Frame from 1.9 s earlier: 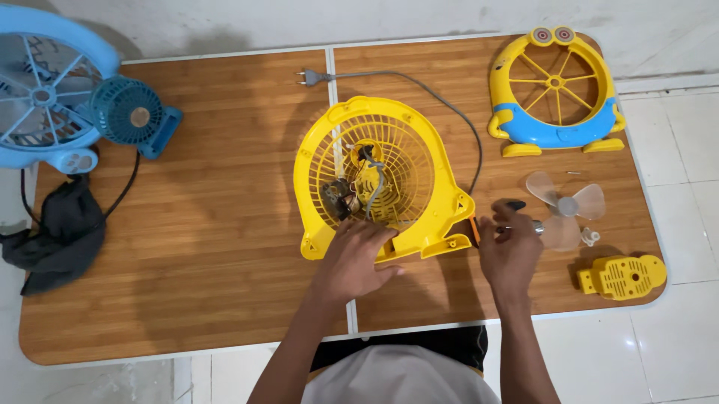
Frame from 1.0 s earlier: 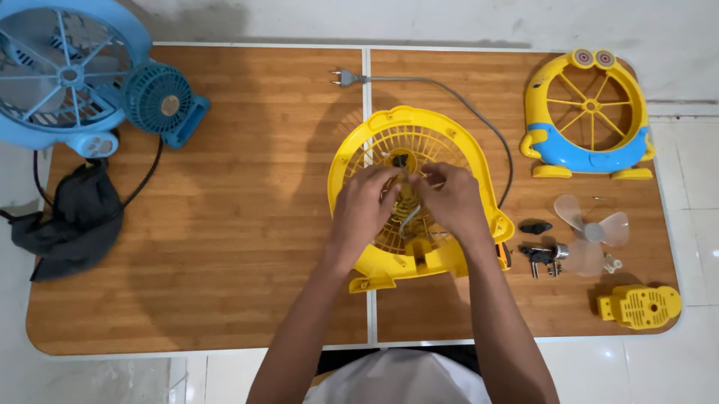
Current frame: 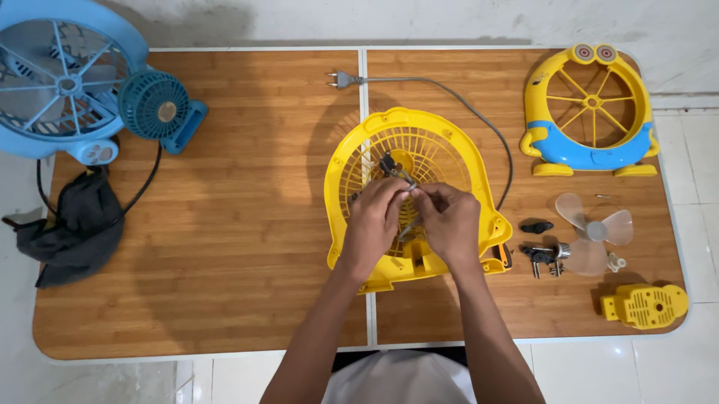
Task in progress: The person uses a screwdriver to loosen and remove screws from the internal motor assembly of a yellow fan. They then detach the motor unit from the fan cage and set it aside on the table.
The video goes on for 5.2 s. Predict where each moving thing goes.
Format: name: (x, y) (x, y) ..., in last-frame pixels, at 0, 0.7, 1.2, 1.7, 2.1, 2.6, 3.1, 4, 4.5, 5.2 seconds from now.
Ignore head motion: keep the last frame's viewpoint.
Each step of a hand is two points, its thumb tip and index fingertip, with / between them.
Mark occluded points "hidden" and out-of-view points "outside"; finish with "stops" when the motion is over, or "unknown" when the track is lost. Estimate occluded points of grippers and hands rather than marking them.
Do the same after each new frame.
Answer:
grey power cord: (411, 186) (412, 192) (407, 193) (403, 195) (411, 215) (404, 212) (404, 218) (402, 224) (403, 215) (405, 211)
left hand: (405, 194)/(404, 182) (401, 200)/(403, 185) (405, 214)/(402, 193) (404, 224)/(405, 213) (405, 229)/(404, 217) (394, 225)/(393, 215) (383, 231)/(389, 210) (394, 219)/(381, 222) (386, 225)/(383, 220) (386, 212)/(382, 208)
right hand: (415, 191)/(415, 190) (416, 208)/(413, 220) (411, 205)/(411, 206) (411, 201)/(412, 202) (428, 188)/(430, 199) (424, 209)/(416, 196) (428, 203)/(422, 194) (413, 211)/(414, 204) (422, 200)/(420, 194) (431, 204)/(427, 193)

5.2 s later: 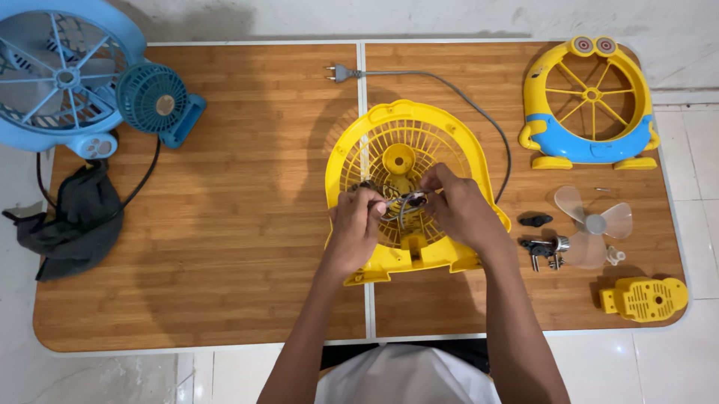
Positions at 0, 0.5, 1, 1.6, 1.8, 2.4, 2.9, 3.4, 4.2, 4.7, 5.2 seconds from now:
metal fan motor: (364, 189) (364, 189) (364, 189) (364, 189) (364, 189) (382, 197) (373, 203) (379, 201) stops
grey power cord: (404, 203) (407, 202) (405, 200) (400, 197) (395, 196) (391, 224) (383, 227) (383, 227) (384, 224) stops
left hand: (386, 205)/(382, 201) (386, 215)/(391, 211) (397, 235)/(397, 232) (404, 229)/(390, 224) (400, 205)/(385, 192) (379, 186)/(382, 168) (362, 199)/(369, 194) (370, 199)/(375, 181) (371, 191)/(374, 169) (370, 198)/(375, 163) (371, 202)/(375, 167)
right hand: (431, 197)/(427, 186) (430, 193)/(424, 189) (419, 190)/(419, 183) (413, 208)/(412, 180) (409, 210)/(410, 185) (415, 218)/(404, 196) (387, 219)/(379, 204) (392, 224)/(387, 216) (399, 217)/(401, 206) (402, 209)/(393, 205) (386, 222)/(395, 215)

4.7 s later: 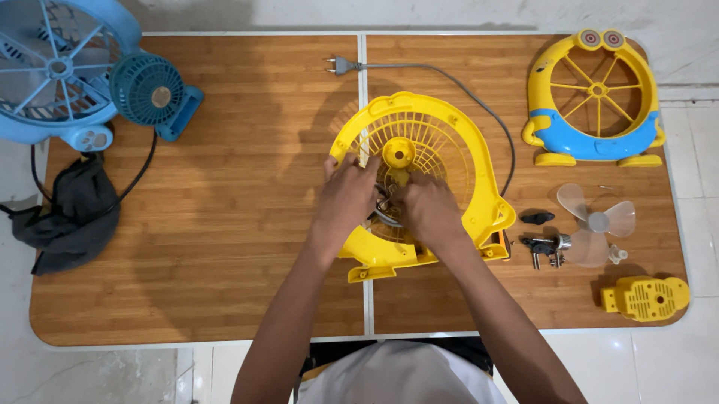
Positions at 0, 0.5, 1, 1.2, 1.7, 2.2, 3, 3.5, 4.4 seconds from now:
yellow fan cage: (411, 180) (411, 180) (411, 180) (412, 179) (412, 179) (414, 178) (420, 174) (427, 173) (426, 171)
metal fan motor: (380, 196) (382, 197) (381, 196) (383, 196) (386, 195) (386, 193) (391, 191) (392, 191) (408, 202)
grey power cord: (386, 218) (387, 217) (384, 211) (384, 218) (390, 216) (391, 215) (397, 211) (407, 214) (425, 211)
left hand: (371, 193)/(377, 157) (373, 196)/(377, 161) (372, 193)/(378, 158) (377, 190)/(379, 160) (385, 185)/(375, 168) (382, 187)/(376, 173) (385, 194)/(387, 178) (399, 197)/(394, 177) (386, 190)/(393, 177)
right hand: (404, 204)/(395, 200) (388, 217)/(396, 210) (383, 217)/(405, 211) (383, 215)/(404, 214) (390, 198)/(407, 202) (391, 198)/(411, 199) (404, 196)/(419, 196) (406, 190)/(422, 191) (437, 202)/(452, 198)

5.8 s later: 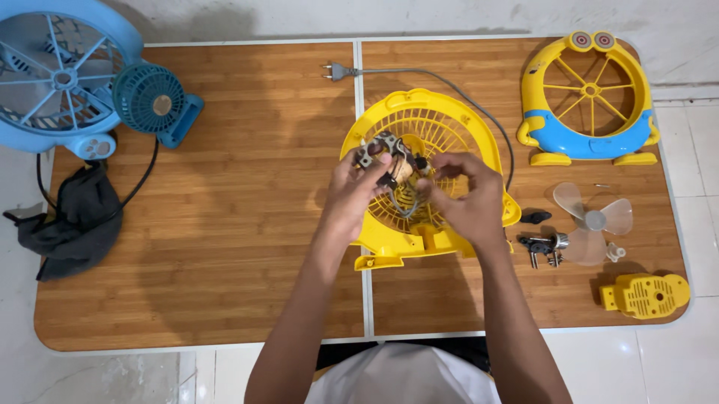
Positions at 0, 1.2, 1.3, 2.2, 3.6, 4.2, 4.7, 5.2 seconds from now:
metal fan motor: (385, 159) (359, 153) (356, 151) (379, 160) (386, 169) (389, 171) (388, 183) (366, 176)
grey power cord: (407, 210) (431, 189) (431, 183) (455, 168) (458, 165) (457, 163) stops
left hand: (389, 159)/(385, 154) (357, 152)/(355, 144) (351, 149)/(349, 141) (384, 162)/(374, 149) (388, 172)/(373, 149) (390, 183)/(376, 159) (376, 197)/(371, 170) (428, 217)/(422, 176)
right hand: (419, 185)/(434, 162) (450, 179)/(455, 199) (442, 185)/(452, 198) (435, 194)/(443, 188) (441, 180)/(444, 174) (439, 182)/(445, 174) (437, 183)/(443, 175) (437, 183)/(439, 172)

